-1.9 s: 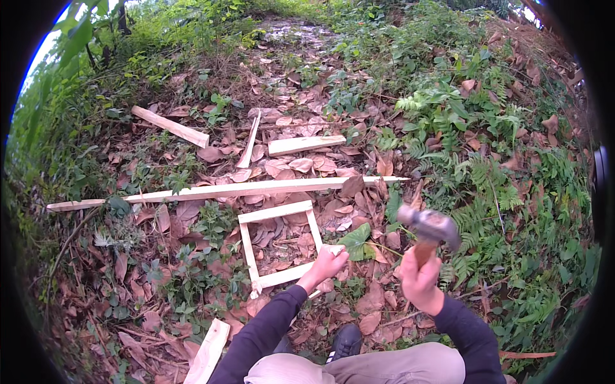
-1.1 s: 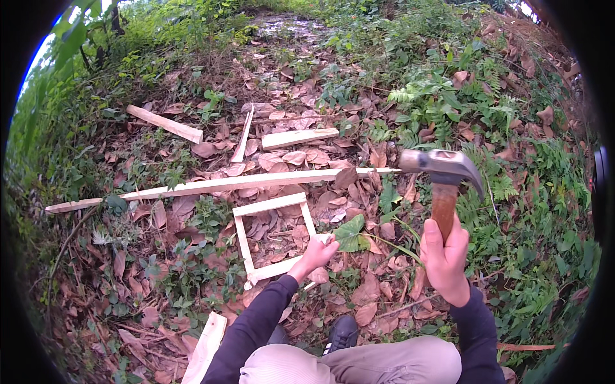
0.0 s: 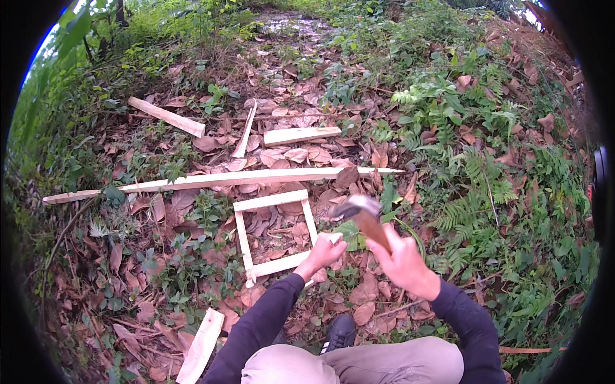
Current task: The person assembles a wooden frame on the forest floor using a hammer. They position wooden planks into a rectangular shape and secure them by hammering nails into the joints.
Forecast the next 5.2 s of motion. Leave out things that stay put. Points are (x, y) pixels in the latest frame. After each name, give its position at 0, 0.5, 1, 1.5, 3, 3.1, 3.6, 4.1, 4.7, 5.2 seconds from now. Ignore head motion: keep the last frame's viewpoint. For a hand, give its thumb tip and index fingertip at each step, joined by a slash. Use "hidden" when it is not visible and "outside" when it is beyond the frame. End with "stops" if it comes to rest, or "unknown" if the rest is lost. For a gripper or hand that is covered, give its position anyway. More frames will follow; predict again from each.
claw hammer with wooden handle: (371, 226) (406, 201) (409, 220) (438, 203) (370, 267) stops
short narrow wooden stick: (331, 238) (323, 237) (329, 235) (321, 231) (290, 242) (289, 245) (286, 260) (290, 266) (316, 240) (314, 276)
left hand: (344, 244)/(334, 248) (336, 241)/(327, 246) (342, 238)/(331, 243) (335, 243)/(328, 237) (288, 233)/(293, 233) (286, 236)/(291, 236) (285, 252)/(290, 254) (292, 259)/(296, 260) (324, 245)/(319, 240) (310, 282)/(311, 276)
right hand: (373, 244)/(381, 238) (393, 218)/(398, 208) (392, 232)/(397, 226) (428, 214)/(426, 215) (332, 261)/(333, 256) (328, 260)/(328, 254) (326, 261)/(322, 257) (322, 256)/(323, 259) (332, 246)/(330, 254) (322, 269)/(319, 272)

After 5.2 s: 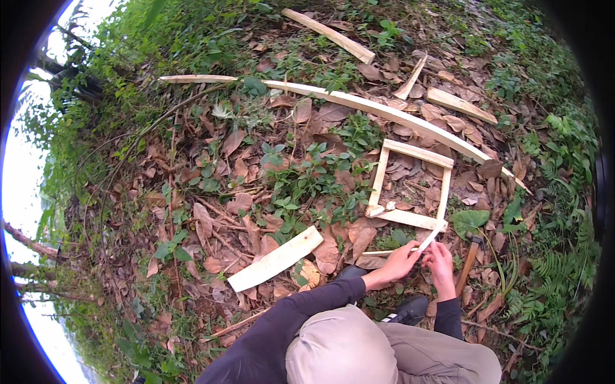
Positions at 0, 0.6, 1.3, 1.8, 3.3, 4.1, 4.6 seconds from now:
claw hammer with wooden handle: (468, 262) (468, 262) (468, 262) (469, 265) (467, 266) (480, 271) (461, 319)
short narrow wooden stick: (424, 246) (419, 251) (419, 264) (432, 265) stops
left hand: (420, 249)/(422, 244) (411, 263)/(413, 256) (432, 280)/(426, 275) (438, 279)/(431, 277) (434, 283)/(432, 278) (430, 281)/(427, 276) (432, 280)/(430, 273)
right hand: (434, 243)/(428, 244) (427, 249)/(445, 231) (436, 249)/(438, 248) (454, 286)/(459, 290) (454, 282)/(463, 284) (458, 280)/(461, 279) (447, 323)/(452, 328)

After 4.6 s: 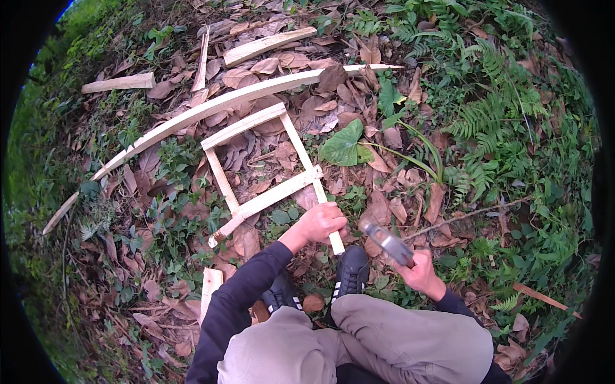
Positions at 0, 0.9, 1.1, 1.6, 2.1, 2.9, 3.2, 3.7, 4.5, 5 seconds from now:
claw hammer with wooden handle: (399, 255) (384, 291) (375, 277) (376, 266) (374, 267) (432, 221) (446, 199) (432, 215) (361, 271) (348, 273)
short narrow wooden stick: (329, 216) (327, 213) (328, 213) (329, 213) (324, 209) (313, 203) (314, 207) (326, 199) (331, 207) (329, 205)
left hand: (344, 231)/(335, 228) (343, 228)/(334, 224) (343, 225)/(335, 222) (345, 225)/(335, 221) (338, 218)/(331, 219) (336, 201)/(321, 202) (342, 205)/(325, 207) (347, 206)/(336, 205) (347, 219)/(337, 215) (344, 216)/(336, 213)
right hand: (390, 262)/(401, 261) (393, 275)/(403, 270) (388, 266)/(404, 267) (392, 262)/(400, 261) (390, 262)/(394, 257) (430, 233)/(436, 228) (442, 217)/(443, 213) (427, 225)/(435, 230) (344, 274)/(343, 284) (337, 276)/(340, 282)

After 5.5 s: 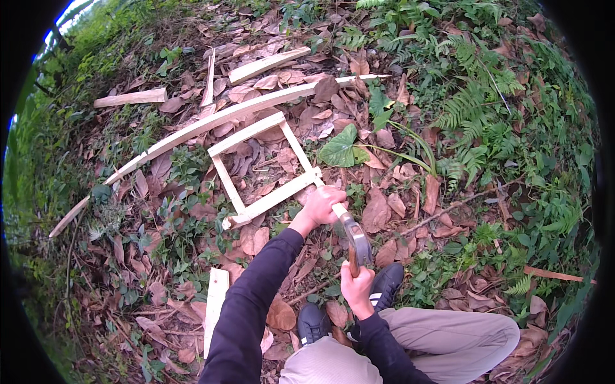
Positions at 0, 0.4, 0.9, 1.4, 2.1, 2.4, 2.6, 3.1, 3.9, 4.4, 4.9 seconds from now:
claw hammer with wooden handle: (357, 257) (367, 276) (379, 285) (380, 282) (355, 246) (352, 245) (353, 240) (379, 263) (361, 237) (390, 259) (410, 244)
short narrow wooden stick: (331, 199) (331, 197) (332, 197) (331, 194) (328, 190) (327, 188) (327, 189) (331, 183) (326, 185) (335, 186) (340, 203)
left hand: (347, 207)/(338, 206) (346, 203)/(335, 202) (347, 199)/(335, 199) (347, 200)/(337, 199) (343, 197)/(336, 195) (342, 194)/(334, 193) (343, 192)/(335, 192) (344, 190)/(336, 190) (344, 191)/(335, 190) (348, 193)/(339, 192) (350, 220)/(346, 213)
right hand: (347, 268)/(349, 271) (346, 266)/(353, 268) (353, 267)/(354, 269) (352, 266)/(354, 267) (349, 258)/(353, 264) (347, 257)/(349, 261) (351, 256)/(352, 261) (352, 256)/(353, 260) (354, 256)/(358, 263) (360, 256)/(360, 265) (386, 251)/(387, 261)

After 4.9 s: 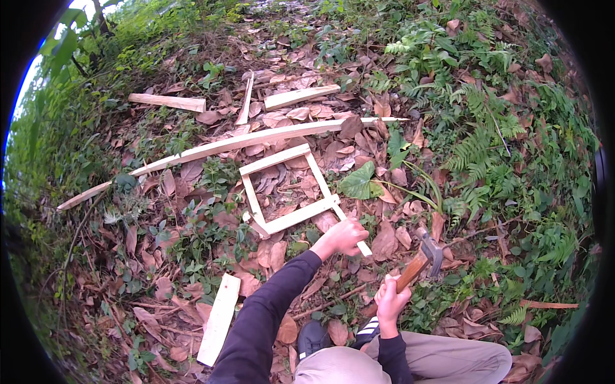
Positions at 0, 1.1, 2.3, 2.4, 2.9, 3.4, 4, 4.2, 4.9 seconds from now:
claw hammer with wooden handle: (412, 270) (377, 249) (452, 143) (461, 130) (416, 89) (377, 81) (364, 73) (358, 74) (332, 69)
short narrow wooden stick: (352, 230) (344, 233) (392, 180) (393, 170) (377, 149) (363, 143) (357, 138) (355, 137) (339, 138)
rectangular wooden frame: (287, 188) (289, 187) (301, 209) (299, 207) (298, 201) (297, 200) (296, 199) (298, 200) (292, 193)
left hand: (359, 247)/(356, 240) (323, 214)/(317, 203) (330, 208)/(325, 197) (332, 206)/(325, 195) (341, 197)/(323, 190) (340, 196)/(324, 189) (339, 194)/(324, 187) (339, 195)/(323, 188) (355, 159)/(344, 141)
right hand: (390, 275)/(390, 285) (351, 253)/(357, 262) (401, 178)/(404, 170) (403, 168)/(407, 161) (380, 124)/(395, 134) (357, 118)/(371, 124) (349, 113)/(366, 118) (344, 110)/(361, 117) (335, 108)/(343, 98)

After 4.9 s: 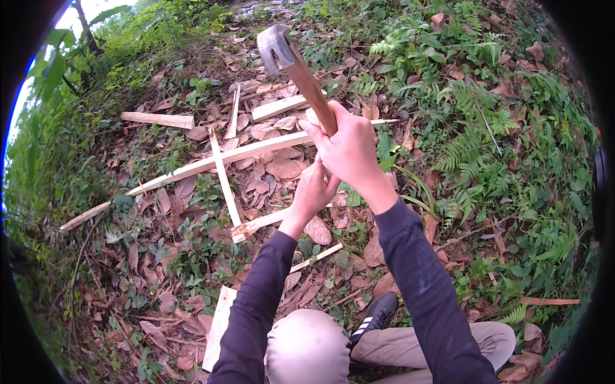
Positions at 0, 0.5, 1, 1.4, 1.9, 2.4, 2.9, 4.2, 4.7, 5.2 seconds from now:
claw hammer with wooden handle: (305, 84) (296, 83) (291, 85) (285, 84) (288, 92) (366, 73) (365, 59) (375, 33) (371, 88) (378, 41)
short narrow wooden stick: (320, 152) (314, 143) (308, 140) (313, 141) (317, 149) (328, 134) stops
left hand: (340, 169)/(328, 152) (328, 152)/(331, 144) (326, 152)/(325, 140) (325, 148)/(324, 135) (328, 149)/(335, 146) (335, 150)/(338, 154) (334, 149)/(338, 153) (336, 150)/(339, 155) stops
right hand: (310, 125)/(318, 114) (298, 121)/(310, 108) (296, 119)/(304, 108) (305, 113)/(309, 99) (298, 120)/(313, 111) (391, 96)/(405, 97) (386, 86)/(405, 92) (386, 62)/(402, 72) (390, 99)/(404, 93) (385, 65)/(403, 75)

